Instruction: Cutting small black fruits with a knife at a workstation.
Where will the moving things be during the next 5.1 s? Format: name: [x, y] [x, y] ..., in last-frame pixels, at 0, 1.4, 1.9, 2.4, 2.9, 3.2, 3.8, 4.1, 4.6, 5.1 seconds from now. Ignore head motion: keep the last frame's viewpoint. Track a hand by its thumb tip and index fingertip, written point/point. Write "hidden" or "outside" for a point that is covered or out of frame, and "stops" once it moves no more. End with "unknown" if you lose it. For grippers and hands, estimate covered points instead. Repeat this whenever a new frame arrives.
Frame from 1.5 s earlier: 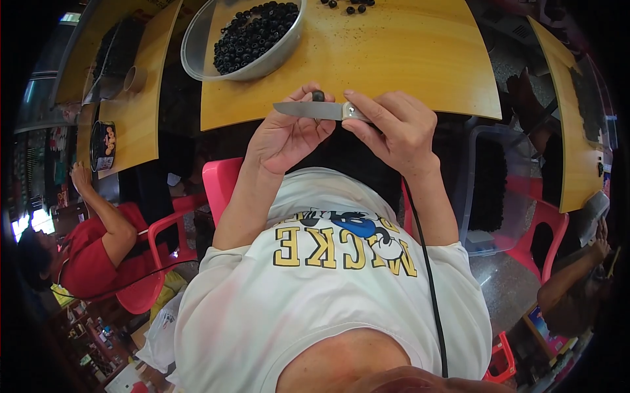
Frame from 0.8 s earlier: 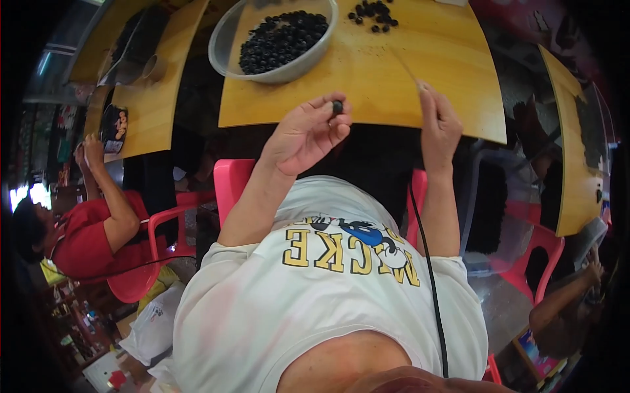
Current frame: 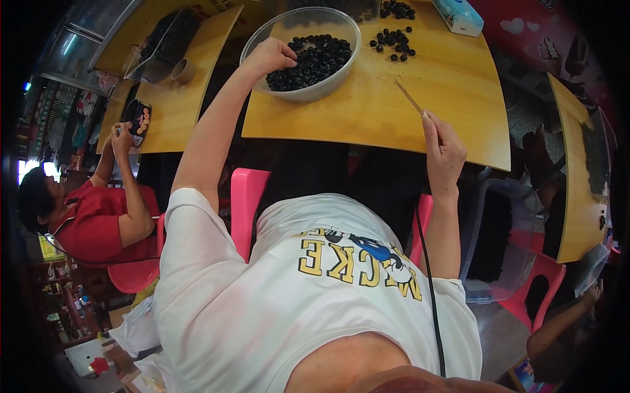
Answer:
small folding knife: [421, 112] [370, 146] [377, 139] [420, 112] [406, 120] [373, 144] [371, 145] [372, 144] [420, 112] [417, 114]
left hand: [292, 63]/[295, 57] [345, 124]/[358, 122] [343, 130]/[353, 120] [347, 129]/[362, 126] [345, 128]/[354, 123] [340, 123]/[351, 120] [344, 126]/[356, 125] [346, 125]/[356, 125] [346, 126]/[358, 126] [301, 62]/[303, 59]
right hand: [428, 120]/[429, 114] [377, 159]/[386, 134] [391, 146]/[398, 128] [424, 121]/[429, 113] [411, 130]/[415, 117] [384, 154]/[390, 132] [380, 157]/[388, 135] [381, 155]/[388, 134] [425, 122]/[427, 114] [423, 123]/[426, 116]

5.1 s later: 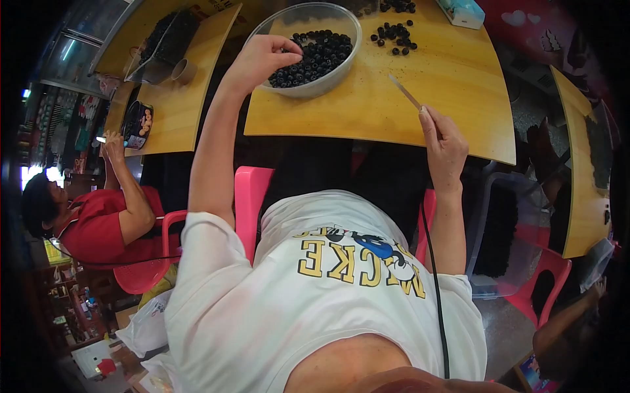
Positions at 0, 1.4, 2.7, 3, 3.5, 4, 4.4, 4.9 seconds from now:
small folding knife: [420, 107] [412, 109] [377, 137] [377, 138] [427, 105] [428, 104] [426, 105] [422, 104]
small black fruit: hidden hidden [360, 122] [356, 123] [354, 127] [358, 142] [361, 140] [359, 131]
left hand: [300, 57]/[302, 55] [289, 74]/[291, 66] [344, 118]/[359, 119] [342, 120]/[353, 119] [345, 125]/[361, 117] [348, 136]/[360, 130] [354, 133]/[362, 128] [347, 128]/[355, 123]
right hand: [426, 116]/[429, 109] [418, 117]/[423, 109] [383, 151]/[393, 126] [384, 151]/[392, 126] [430, 115]/[433, 107] [433, 114]/[436, 107] [431, 114]/[434, 107] [427, 115]/[430, 108]

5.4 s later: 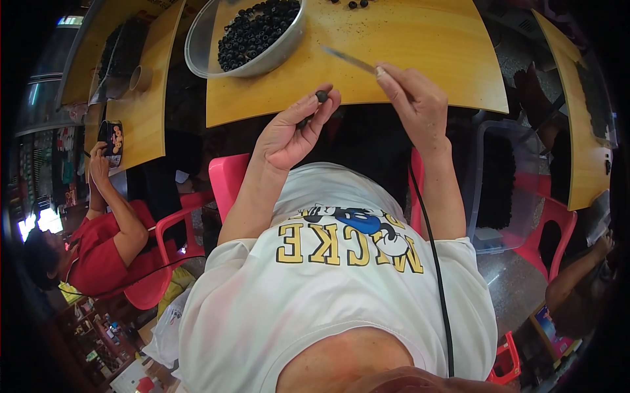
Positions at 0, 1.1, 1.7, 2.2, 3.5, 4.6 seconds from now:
small folding knife: [374, 71] [338, 108] [402, 50] [401, 59] [380, 74] [393, 60]
small black fruit: [321, 96] [314, 97] [321, 111] hidden hidden hidden
small black fruit: hidden hidden hidden hidden [311, 66] [318, 93]
left hand: [312, 100]/[318, 88] [298, 99]/[311, 93] [310, 108]/[334, 99] outside [299, 68]/[310, 51] [306, 94]/[321, 79]
right hand: [384, 79]/[384, 66] [351, 118]/[352, 92] [412, 61]/[407, 53] [408, 66]/[405, 58] [392, 82]/[389, 68] [395, 73]/[401, 60]

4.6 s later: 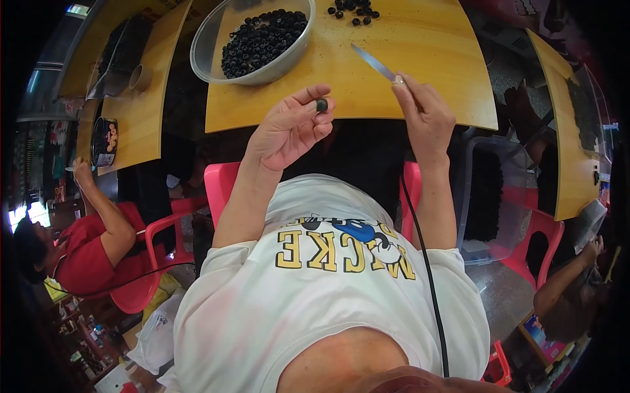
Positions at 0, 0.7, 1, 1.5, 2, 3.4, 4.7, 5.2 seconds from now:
small folding knife: [393, 78] [361, 102] [341, 118] [342, 117] [391, 76] [345, 124] [407, 73] [406, 77]
left hand: [310, 106]/[325, 92] [308, 100]/[317, 87] [309, 102]/[321, 90] [306, 108]/[318, 94] [309, 117]/[328, 104] [304, 95]/[318, 85] [294, 94]/[305, 81] [271, 32]/[274, 28]
right hand: [393, 90]/[399, 78] [373, 108]/[378, 88] [352, 130]/[357, 102] [353, 129]/[356, 102] [397, 84]/[400, 74] [355, 137]/[361, 106] [413, 84]/[411, 73] [414, 87]/[411, 79]

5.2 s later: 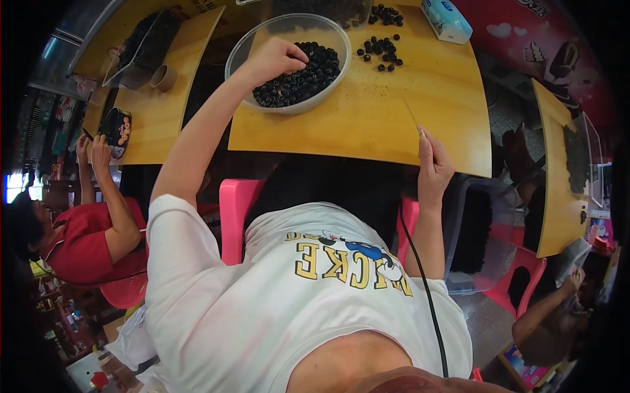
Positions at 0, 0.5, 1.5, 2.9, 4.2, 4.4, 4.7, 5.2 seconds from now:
small folding knife: [418, 128] [437, 113] [387, 116] [386, 131] [395, 102] [370, 75] [388, 104] [424, 120]
small black fruit: hidden hidden [381, 106] [372, 112] [366, 114] [356, 119] [337, 124] hidden
left hand: [303, 63]/[306, 60] [316, 59]/[315, 55] [372, 96]/[381, 99] [363, 109]/[370, 106] [360, 109]/[373, 111] [347, 108]/[362, 113] [333, 115]/[342, 123] [318, 53]/[327, 56]
right hand: [424, 138]/[422, 129] [443, 123]/[438, 116] [393, 131]/[405, 107] [392, 143]/[403, 122] [408, 108]/[397, 105] [384, 81]/[366, 88] [398, 108]/[381, 117] [435, 127]/[416, 127]

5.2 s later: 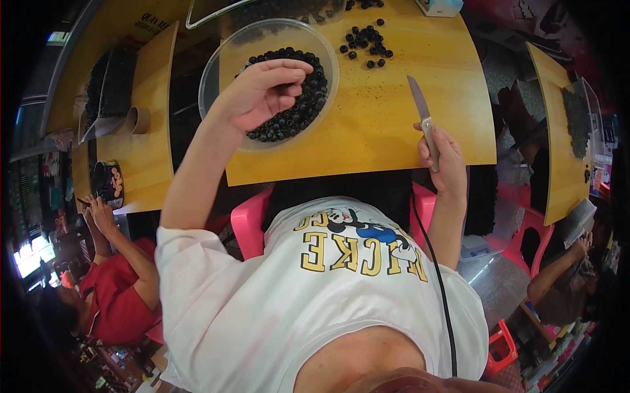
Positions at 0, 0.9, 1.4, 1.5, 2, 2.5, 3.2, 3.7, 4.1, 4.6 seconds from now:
small folding knife: [425, 120] [422, 122] [422, 123] [423, 122] [418, 125] [411, 128] [374, 131] [381, 151] [383, 143] [424, 123]
small black fruit: hidden hidden hidden hidden hidden [377, 123] [377, 124] [374, 125] [374, 129] [370, 137]
left hand: [299, 73]/[310, 72] [282, 45]/[288, 44] [309, 75]/[318, 65] [311, 75]/[319, 65] [315, 78]/[321, 69] [365, 124]/[372, 129] [366, 126]/[373, 120] [366, 119]/[374, 117] [360, 127]/[370, 119] [362, 133]/[367, 125]

